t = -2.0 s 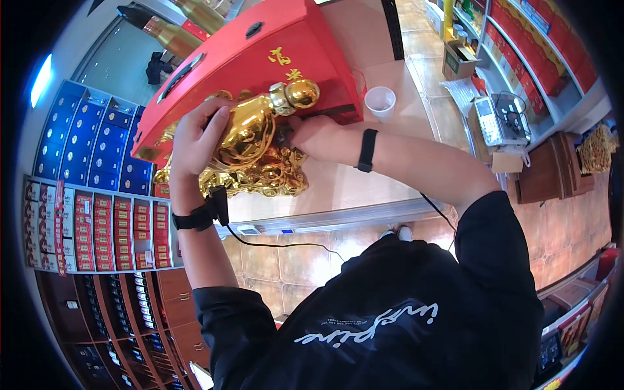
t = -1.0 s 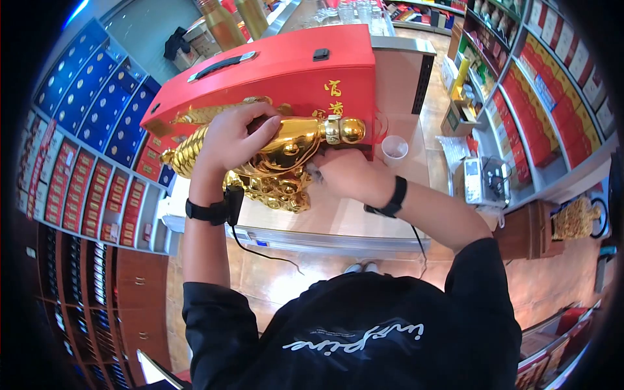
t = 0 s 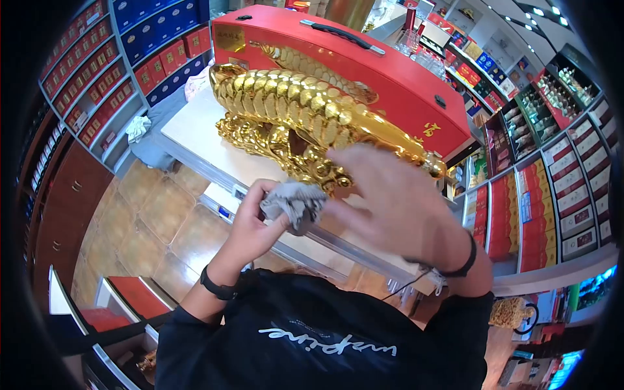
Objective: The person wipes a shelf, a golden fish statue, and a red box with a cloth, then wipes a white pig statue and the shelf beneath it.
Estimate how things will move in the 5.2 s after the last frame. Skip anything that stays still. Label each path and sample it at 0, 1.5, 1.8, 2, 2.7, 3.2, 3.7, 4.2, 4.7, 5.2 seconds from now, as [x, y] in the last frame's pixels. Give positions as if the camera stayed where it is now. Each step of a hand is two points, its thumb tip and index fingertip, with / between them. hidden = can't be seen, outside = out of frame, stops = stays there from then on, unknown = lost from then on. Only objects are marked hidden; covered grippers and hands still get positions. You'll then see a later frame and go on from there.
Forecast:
gray cleaning cloth: [294, 204] [232, 130] [234, 130] [233, 132] [230, 156] [216, 117] [209, 128] [223, 146] [214, 123] [224, 132]
left hand: [291, 216]/[286, 192] [221, 142]/[225, 122] [227, 145]/[229, 125] [227, 147]/[228, 129] [224, 170]/[228, 156] [217, 132]/[221, 117] [218, 153]/[222, 134] [241, 172]/[249, 154] [206, 105]/[203, 104] [235, 106]/[240, 107]
right hand: [336, 204]/[341, 155] [294, 81]/[335, 90] [295, 81]/[337, 90] [296, 82]/[336, 91] [293, 79]/[334, 89] [289, 79]/[333, 88] [294, 80]/[335, 88] [290, 79]/[332, 89] [302, 79]/[340, 85] [296, 78]/[334, 92]

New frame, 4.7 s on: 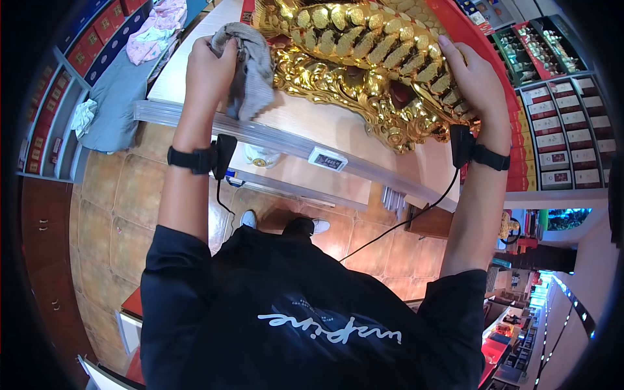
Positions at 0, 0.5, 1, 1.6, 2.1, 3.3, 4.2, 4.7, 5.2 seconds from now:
gray cleaning cloth: [248, 66] [250, 77] [253, 75] [253, 63] [252, 63] [316, 226] [342, 219] [337, 237] [337, 230]
left hand: [235, 41]/[221, 42] [269, 41]/[267, 42] [267, 52]/[267, 48] [267, 38]/[277, 33] [267, 42]/[270, 42] [297, 254]/[314, 258] [316, 252]/[313, 250] [313, 194]/[304, 181] [328, 183]/[306, 177]
right hand: [442, 39]/[449, 46] [442, 39]/[449, 54] [441, 38]/[449, 47] [440, 38]/[448, 51] [443, 45]/[450, 53] [329, 243]/[323, 214] [346, 225]/[344, 222] [341, 239]/[343, 234] [345, 228]/[340, 226]

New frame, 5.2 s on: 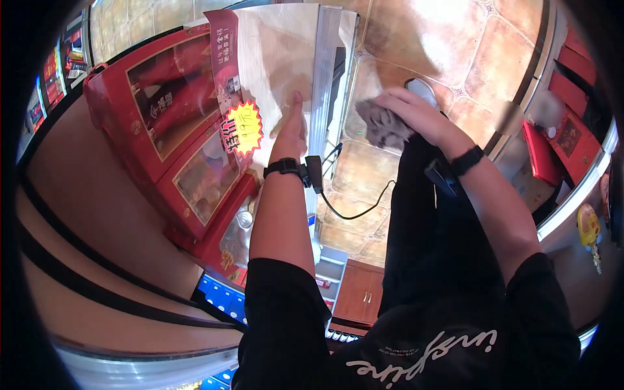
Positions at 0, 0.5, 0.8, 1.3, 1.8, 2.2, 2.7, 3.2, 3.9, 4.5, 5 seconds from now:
gray cleaning cloth: [383, 125] [270, 19] [252, 61] [267, 68] [283, 40] [292, 63] [289, 42] [284, 35] [276, 29] [259, 45] [241, 56]
left hand: [292, 95]/[298, 114] [301, 93]/[304, 97] [302, 97]/[302, 108] [303, 103]/[305, 109] [300, 99]/[302, 119] [301, 96]/[310, 104] [296, 93]/[304, 96] [297, 95]/[304, 102] [298, 95]/[306, 104] [296, 94]/[304, 107] [305, 105]/[307, 115]
right hand: [380, 101]/[377, 106] [273, 57]/[259, 45] [269, 77]/[259, 77] [273, 93]/[270, 92] [285, 65]/[276, 56] [299, 83]/[291, 79] [293, 55]/[288, 49] [302, 48]/[293, 38] [289, 27]/[287, 18] [278, 73]/[267, 69] [259, 84]/[257, 82]

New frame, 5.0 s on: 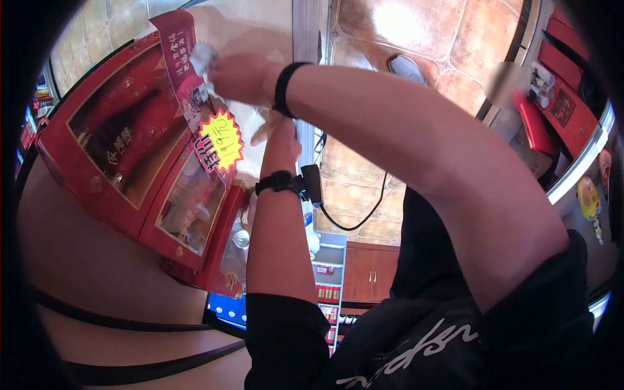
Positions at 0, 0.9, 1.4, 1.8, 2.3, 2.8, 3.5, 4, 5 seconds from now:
gray cleaning cloth: [203, 60] [245, 68] [252, 36] [257, 2] [334, 117] [521, 240] outside outside outside
left hand: [285, 103]/[288, 112] [279, 97]/[282, 105] [276, 92]/[287, 100] [279, 95]/[283, 99] [279, 99]/[290, 97] [307, 125]/[293, 120] [379, 386]/[377, 374] outside/[324, 382] [296, 374]/[281, 369]
right hand: [229, 90]/[227, 87] [274, 85]/[266, 83] [281, 64]/[274, 62] [278, 24]/[271, 23] [351, 96]/[327, 95] [557, 232]/[525, 201] outside outside outside

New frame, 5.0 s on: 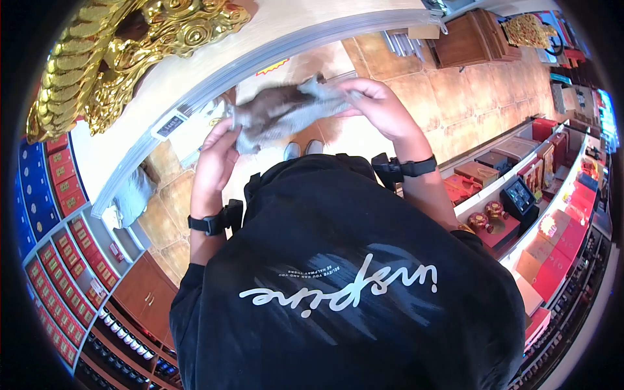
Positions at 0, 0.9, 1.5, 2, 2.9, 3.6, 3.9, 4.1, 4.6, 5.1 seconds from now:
gray cleaning cloth: [285, 109] [232, 157] [174, 240] [155, 246] [123, 203] [120, 179] [152, 153] [157, 118] [164, 112] [165, 111]
left hand: [233, 130]/[236, 113] [231, 179]/[240, 174] [167, 230]/[182, 220] [154, 240]/[158, 233] [118, 212]/[119, 206] [117, 183]/[120, 176] [136, 171]/[141, 163] [147, 163]/[152, 158] [161, 144]/[167, 143] [166, 118]/[174, 119]
right hand: [344, 98]/[334, 95] [243, 184]/[242, 173] [170, 257]/[168, 242] [155, 255]/[139, 231] [119, 195]/[122, 185] [120, 172]/[119, 176] [149, 146]/[154, 142] [154, 123]/[159, 116] [164, 121]/[165, 112] [165, 122]/[168, 111]

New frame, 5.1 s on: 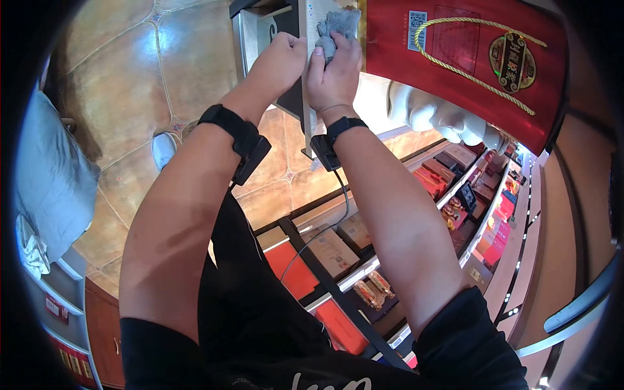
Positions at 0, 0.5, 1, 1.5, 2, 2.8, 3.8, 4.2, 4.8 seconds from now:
gray cleaning cloth: [336, 29] [338, 27] [336, 35] [340, 124] [331, 107] [331, 116] [235, 260] outside hidden
left hand: [304, 38]/[295, 46] [314, 36]/[296, 45] [312, 38]/[295, 45] [314, 39]/[298, 49] [307, 39]/[291, 38] [310, 38]/[297, 52] [241, 274]/[231, 249] outside unknown
right hand: [315, 52]/[334, 34] [319, 54]/[333, 34] [315, 65]/[332, 42] [334, 153]/[338, 131] [323, 133]/[328, 114] [335, 142]/[341, 118] [245, 277]/[250, 253] outside unknown

